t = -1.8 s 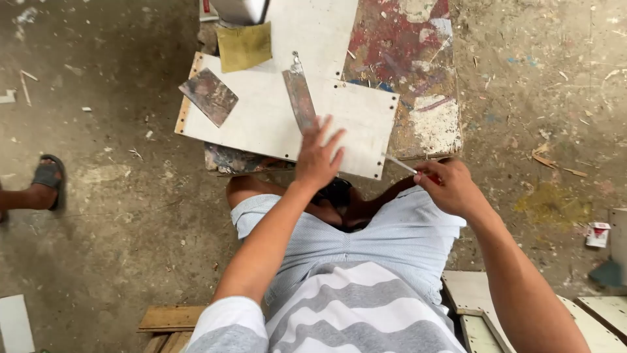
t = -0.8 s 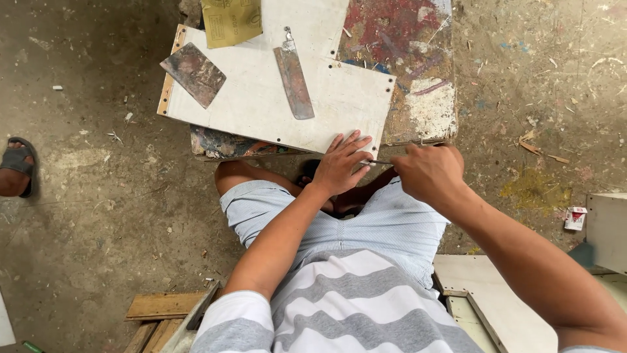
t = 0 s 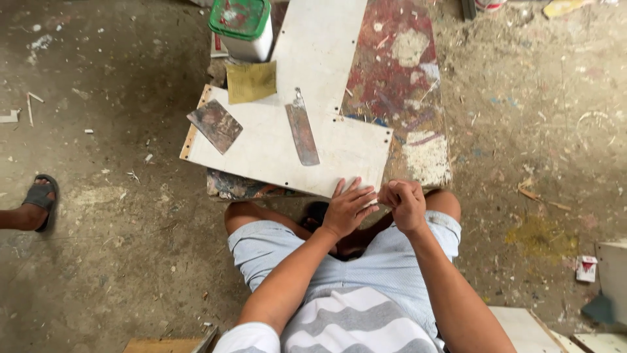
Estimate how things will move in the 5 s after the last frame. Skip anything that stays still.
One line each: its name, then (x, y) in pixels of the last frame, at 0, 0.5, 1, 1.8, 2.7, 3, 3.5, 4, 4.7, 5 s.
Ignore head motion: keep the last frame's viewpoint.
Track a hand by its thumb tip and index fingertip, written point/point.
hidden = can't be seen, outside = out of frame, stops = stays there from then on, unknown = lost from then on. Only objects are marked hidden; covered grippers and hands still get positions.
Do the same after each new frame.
right hand: (390, 186)/(400, 205) (401, 179)/(389, 204) (394, 176)/(385, 191) (364, 185)/(383, 205) (387, 173)/(388, 197) (382, 159)/(382, 182) (378, 165)/(380, 184) (372, 160)/(380, 180) (379, 186)/(378, 213) (385, 172)/(385, 185)

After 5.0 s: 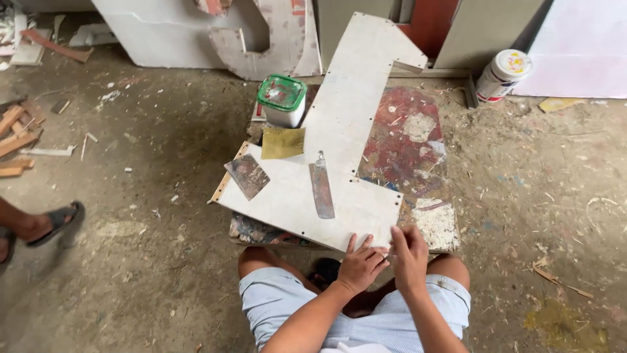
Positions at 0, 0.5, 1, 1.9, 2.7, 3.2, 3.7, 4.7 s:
red-handled screwdriver: (391, 254) (390, 258) (395, 261) (397, 258) (408, 257) (399, 265) stops
left hand: (387, 261)/(387, 253) (389, 265)/(383, 260) (384, 272)/(388, 260) (390, 264)/(388, 258) (390, 265)/(394, 258) (387, 267)/(387, 263) (385, 267)/(387, 261) (373, 271)/(366, 292)
right hand: (395, 230)/(395, 242) (381, 241)/(392, 245) (400, 266)/(411, 266) (398, 256)/(421, 257) (412, 276)/(415, 257) (392, 262)/(414, 275) (398, 267)/(415, 274) (394, 265)/(394, 264)

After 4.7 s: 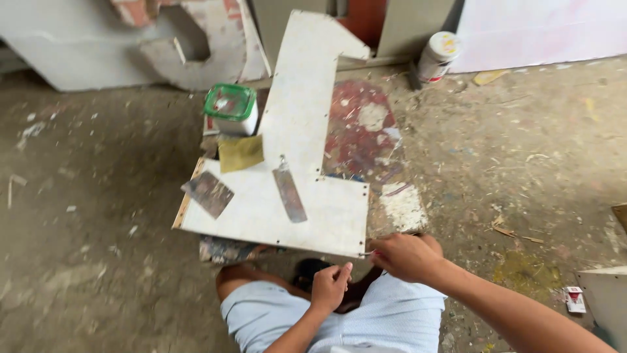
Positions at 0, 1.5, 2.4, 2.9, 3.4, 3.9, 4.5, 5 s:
red-handled screwdriver: (373, 253) (375, 262) (379, 255) (367, 250) (366, 253) (365, 259) (363, 272) (372, 250)
white wooden number 1 cutout: (295, 146) (296, 161) (296, 160) (294, 154) (294, 154) (295, 157) (299, 172) (296, 160)
left hand: (350, 264)/(348, 286) (365, 275)/(368, 268) (358, 271)/(358, 250) (358, 269)/(351, 249) (317, 260)/(312, 253) (312, 256)/(305, 248) (342, 265)/(344, 279) (340, 250)/(340, 278)
right hand: (368, 255)/(369, 253) (370, 269)/(374, 259) (373, 249)/(385, 251) (371, 254)/(370, 251) (371, 248)/(377, 248) (367, 254)/(384, 264) (363, 266)/(371, 268) (366, 247)/(376, 254)

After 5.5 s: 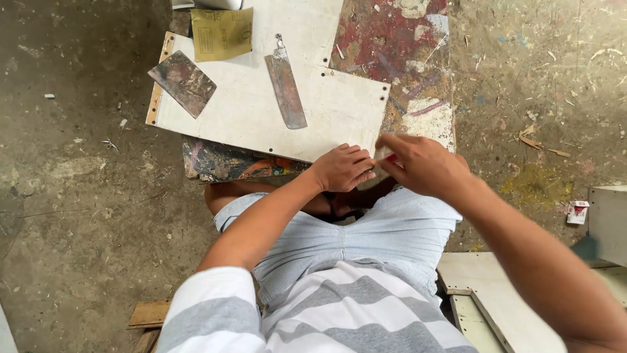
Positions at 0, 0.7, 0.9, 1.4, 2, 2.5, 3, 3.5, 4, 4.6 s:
red-handled screwdriver: (388, 160) (381, 169) (379, 171) (390, 165) (384, 168) (376, 172) (385, 171) (387, 168) (383, 166) hidden
white wooden number 1 cutout: (295, 27) (280, 26) (275, 22) (287, 32) (283, 38) (283, 48) (288, 77) (286, 69) (288, 61) (282, 56)
left hand: (374, 174)/(371, 165) (369, 179)/(361, 174) (373, 175)/(367, 168) stops
right hand: (381, 165)/(376, 154) (348, 171)/(353, 182) (412, 157)/(392, 189) (418, 137)/(414, 160) (409, 136)/(398, 155) (386, 173)/(369, 163) (427, 138)/(402, 159) (420, 143)/(397, 166) (404, 137)/(395, 137) (362, 172)/(374, 194)

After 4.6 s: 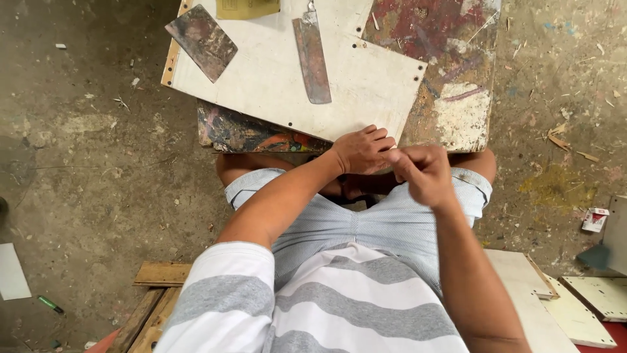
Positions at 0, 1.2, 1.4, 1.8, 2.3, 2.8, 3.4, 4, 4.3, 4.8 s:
red-handled screwdriver: hidden (421, 151) (413, 159) (414, 161) (410, 159) (410, 160) (416, 163) (410, 159) stops
white wooden number 1 cutout: (329, 10) outside stops
right hand: (389, 156)/(399, 181) (409, 149)/(433, 154) (409, 168)/(432, 173) (416, 171)/(434, 169) (423, 173)/(415, 169) (408, 181)/(403, 170) (415, 173)/(434, 168) (414, 175)/(410, 169) (421, 178)/(422, 173) (406, 182)/(405, 173)

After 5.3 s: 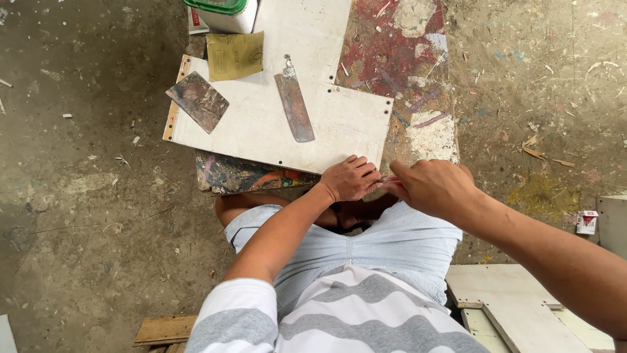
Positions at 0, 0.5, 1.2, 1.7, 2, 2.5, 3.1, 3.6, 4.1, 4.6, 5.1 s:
red-handled screwdriver: (391, 181) (384, 180) (382, 178) (391, 176) (389, 176) (385, 178) (388, 181) (384, 181) (388, 181) (391, 180) (440, 156)
left hand: (380, 184)/(374, 178) (380, 188)/(375, 177) (371, 186)/(373, 177) (375, 185)/(371, 178) (374, 183)/(370, 178) (376, 183)/(372, 174) (372, 183)/(372, 176) (373, 183)/(364, 177) (369, 179)/(364, 177) (376, 181)/(368, 178) (378, 176)/(368, 178)
right hand: (390, 192)/(405, 182) (405, 189)/(396, 189) (400, 186)/(394, 182) (379, 176)/(395, 182) (380, 187)/(395, 174) (408, 184)/(389, 182) (379, 184)/(387, 169) (387, 183)/(397, 179) (393, 186)/(370, 177) (394, 186)/(391, 165) (456, 166)/(452, 152)

